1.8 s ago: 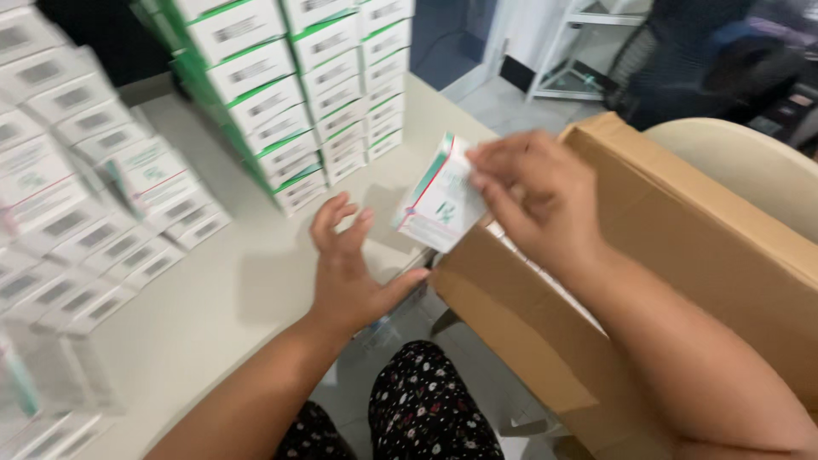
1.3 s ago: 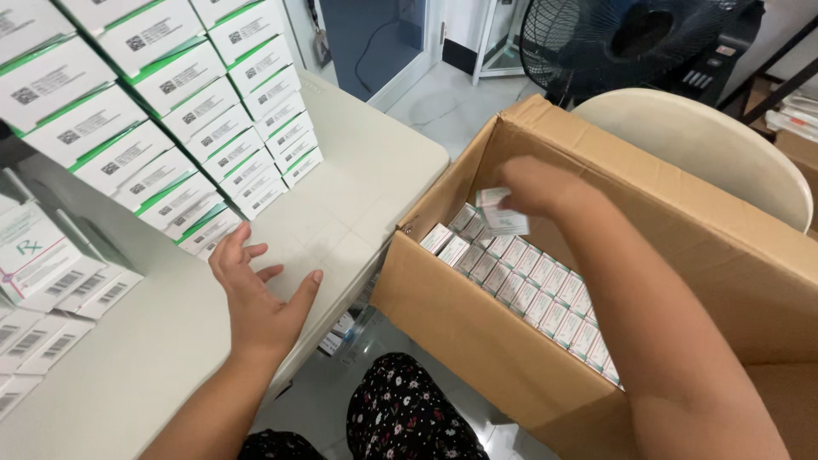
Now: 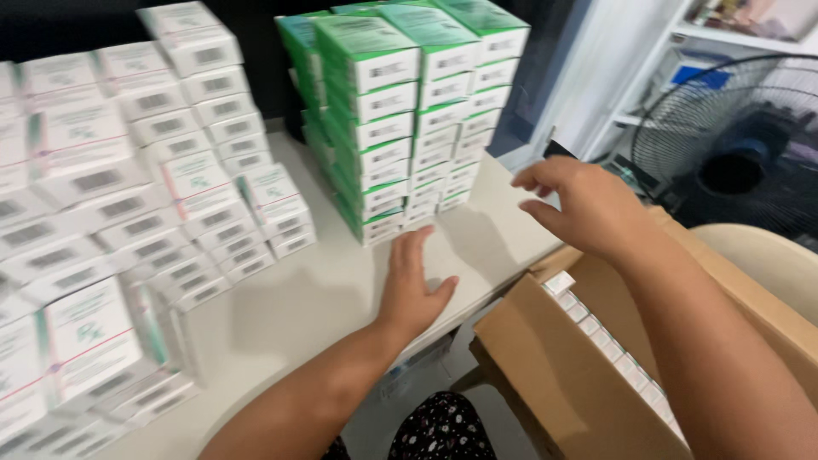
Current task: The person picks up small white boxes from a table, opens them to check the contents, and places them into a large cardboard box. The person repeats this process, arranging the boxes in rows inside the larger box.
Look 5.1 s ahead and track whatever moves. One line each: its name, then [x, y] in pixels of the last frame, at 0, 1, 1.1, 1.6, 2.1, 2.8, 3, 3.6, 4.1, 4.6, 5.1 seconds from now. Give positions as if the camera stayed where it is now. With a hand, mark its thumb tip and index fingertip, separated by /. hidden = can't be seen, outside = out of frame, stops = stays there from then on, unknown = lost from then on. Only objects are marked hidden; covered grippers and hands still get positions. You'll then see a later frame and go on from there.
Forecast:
white Rx medicine box: [272, 194] [294, 203] [320, 215] [468, 258] [475, 289] [475, 295] [474, 288] [483, 290] [565, 254] [604, 266] [594, 273]
left hand: [453, 277]/[430, 227] [452, 265]/[442, 240] [454, 258]/[446, 234] [467, 297]/[459, 254] [448, 303]/[476, 269] [442, 302]/[480, 278] [444, 301]/[480, 273] [466, 309]/[482, 274] [475, 310]/[461, 242] [475, 311]/[469, 253] [474, 310]/[468, 253]
right hand: [530, 211]/[525, 190] [333, 230]/[312, 199] [359, 253]/[338, 218] [479, 313]/[468, 285] [505, 294]/[500, 265] [511, 299]/[498, 280] [508, 304]/[495, 277] [506, 303]/[503, 288] [606, 271]/[591, 226] [628, 272]/[608, 249] [618, 270]/[595, 265]

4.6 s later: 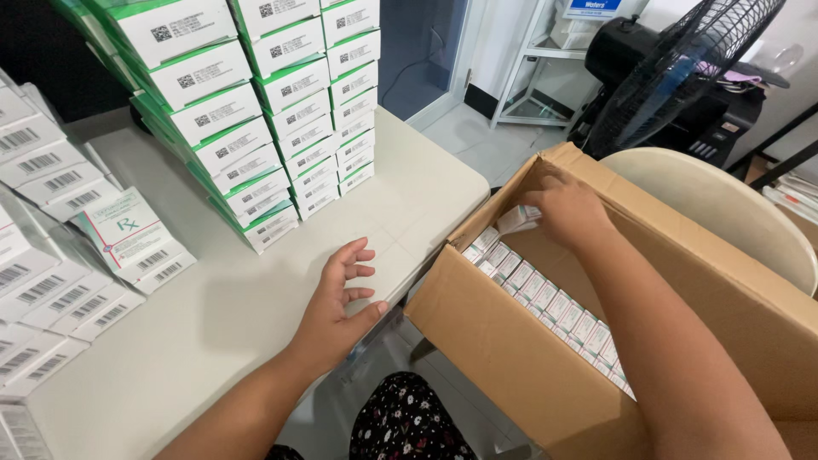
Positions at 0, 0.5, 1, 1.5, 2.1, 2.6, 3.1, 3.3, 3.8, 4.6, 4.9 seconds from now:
white Rx medicine box: outside outside outside outside outside outside outside [85, 245] [359, 265] [379, 293] [386, 301]
left hand: [383, 306]/[366, 243] [381, 306]/[364, 242] [383, 306]/[368, 247] [381, 308]/[366, 246] [385, 297]/[372, 245] [274, 236]/[254, 211] [293, 234]/[277, 216] [306, 231]/[295, 211] [359, 278]/[361, 244] [372, 316]/[358, 258] [369, 318]/[371, 270]
right hand: [543, 222]/[521, 201] [533, 222]/[512, 220] [539, 223]/[519, 211] [517, 246]/[494, 222] [486, 232]/[485, 229] [93, 310]/[51, 256] [34, 299]/outside [144, 304]/[83, 255] [378, 331]/[363, 290] [414, 302]/[411, 278] [415, 319]/[415, 274]

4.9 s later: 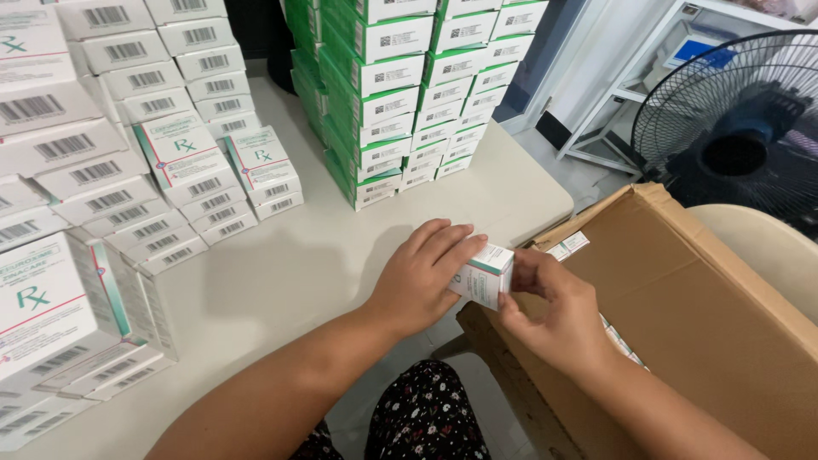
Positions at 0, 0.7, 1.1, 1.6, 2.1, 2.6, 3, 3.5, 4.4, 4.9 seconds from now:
white Rx medicine box: [482, 275] [485, 283] [483, 291] [484, 291] [483, 290] [583, 236] [597, 255] [560, 270] hidden hidden
left hand: [459, 287]/[481, 241] [467, 298]/[482, 244] [477, 308]/[487, 248] [476, 305]/[488, 251] [468, 305]/[485, 249] [504, 329]/[503, 259] [490, 302]/[482, 238] [487, 304]/[478, 236] [461, 275]/[461, 254] [389, 214]/[383, 220]
right hand: [505, 298]/[513, 257] [529, 299]/[545, 245] [510, 328]/[535, 260] [505, 313]/[506, 256] [466, 334]/[517, 241] [620, 250]/[624, 198] [614, 266]/[600, 243] [575, 283]/[554, 266] [567, 196]/[574, 188] [219, 227]/[166, 153]

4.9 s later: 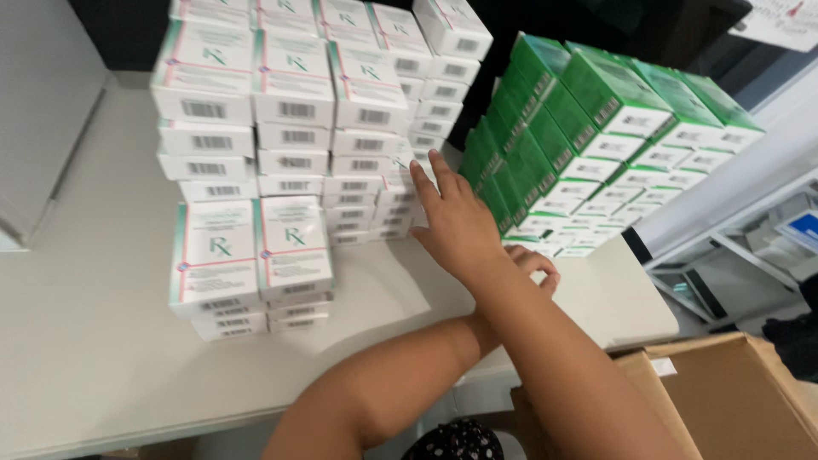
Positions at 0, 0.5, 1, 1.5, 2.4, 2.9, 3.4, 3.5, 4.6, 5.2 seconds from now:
white Rx medicine box: [404, 172] [433, 195] [606, 307] [599, 342] [607, 357] [615, 372] [604, 365] [600, 363] [598, 342] [600, 340]
left hand: [555, 273]/[550, 276] [553, 262]/[550, 248] [597, 320]/[593, 289] [593, 387]/[607, 306] [595, 361]/[630, 321] [580, 361]/[640, 343] [580, 376]/[636, 340] [585, 378]/[634, 335] [588, 353]/[633, 316] [586, 350]/[635, 315]
right hand: [417, 233]/[416, 166] [455, 240]/[446, 202] [596, 363]/[602, 341] [628, 358]/[631, 327] [673, 390]/[658, 350] [665, 384]/[657, 343] [623, 370]/[676, 321] [633, 363]/[662, 317] [646, 358]/[653, 327] [646, 365]/[646, 356]

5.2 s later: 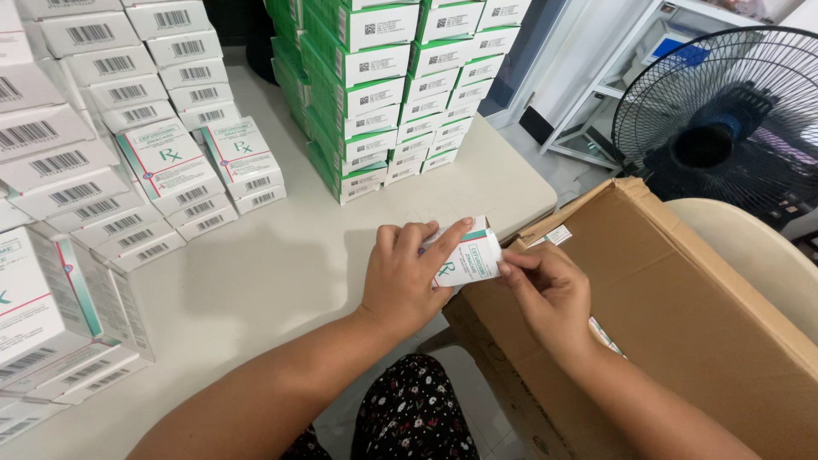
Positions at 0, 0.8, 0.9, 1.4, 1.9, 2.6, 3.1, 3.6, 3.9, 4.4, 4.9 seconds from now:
white Rx medicine box: [465, 256] [625, 239] [613, 252] [580, 256] [562, 245] hidden hidden hidden hidden hidden hidden
white Rx medicine box: [18, 302] [18, 302] [18, 302] [18, 302] [18, 302] [18, 302] [18, 302] [13, 302] [119, 241] [438, 191] [469, 240]
left hand: [446, 274]/[469, 223] [468, 289]/[462, 233] [466, 288]/[462, 231] [465, 290]/[465, 231] [469, 294]/[472, 237] [453, 281]/[455, 257] [367, 214]/[370, 210] [379, 223]/[381, 224] [390, 202]/[386, 198] [407, 201]/[439, 184] [451, 269]/[441, 206]
right hand: [504, 266]/[502, 257] [672, 239]/[635, 220] [649, 248]/[616, 233] [613, 248]/[593, 237] [578, 268]/[569, 232] [516, 222]/[505, 203] [89, 363]/[41, 305] [1, 386]/outside [138, 313]/[34, 285] [442, 258]/[424, 221] [492, 245]/[497, 215]

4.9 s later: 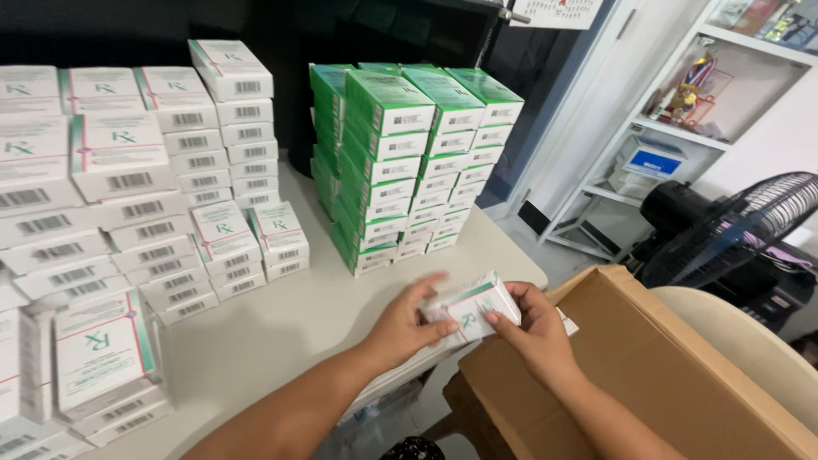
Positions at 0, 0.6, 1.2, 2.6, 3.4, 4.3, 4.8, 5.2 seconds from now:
white Rx medicine box: [470, 313] [467, 315] [470, 323] [460, 307] [462, 317] [467, 326] [463, 328] [623, 309]
left hand: [457, 333]/[449, 282] [450, 342]/[461, 286] [458, 348]/[457, 291] [454, 335]/[448, 278] [461, 346]/[453, 285] [460, 353]/[462, 298] [468, 370]/[462, 301] [458, 349]/[456, 298]
right hand: [491, 316]/[495, 292] [502, 320]/[497, 288] [515, 318]/[508, 309] [521, 299]/[515, 305] [500, 322]/[515, 283] [507, 328]/[494, 288] [483, 330]/[495, 271] [642, 317]/[637, 281]

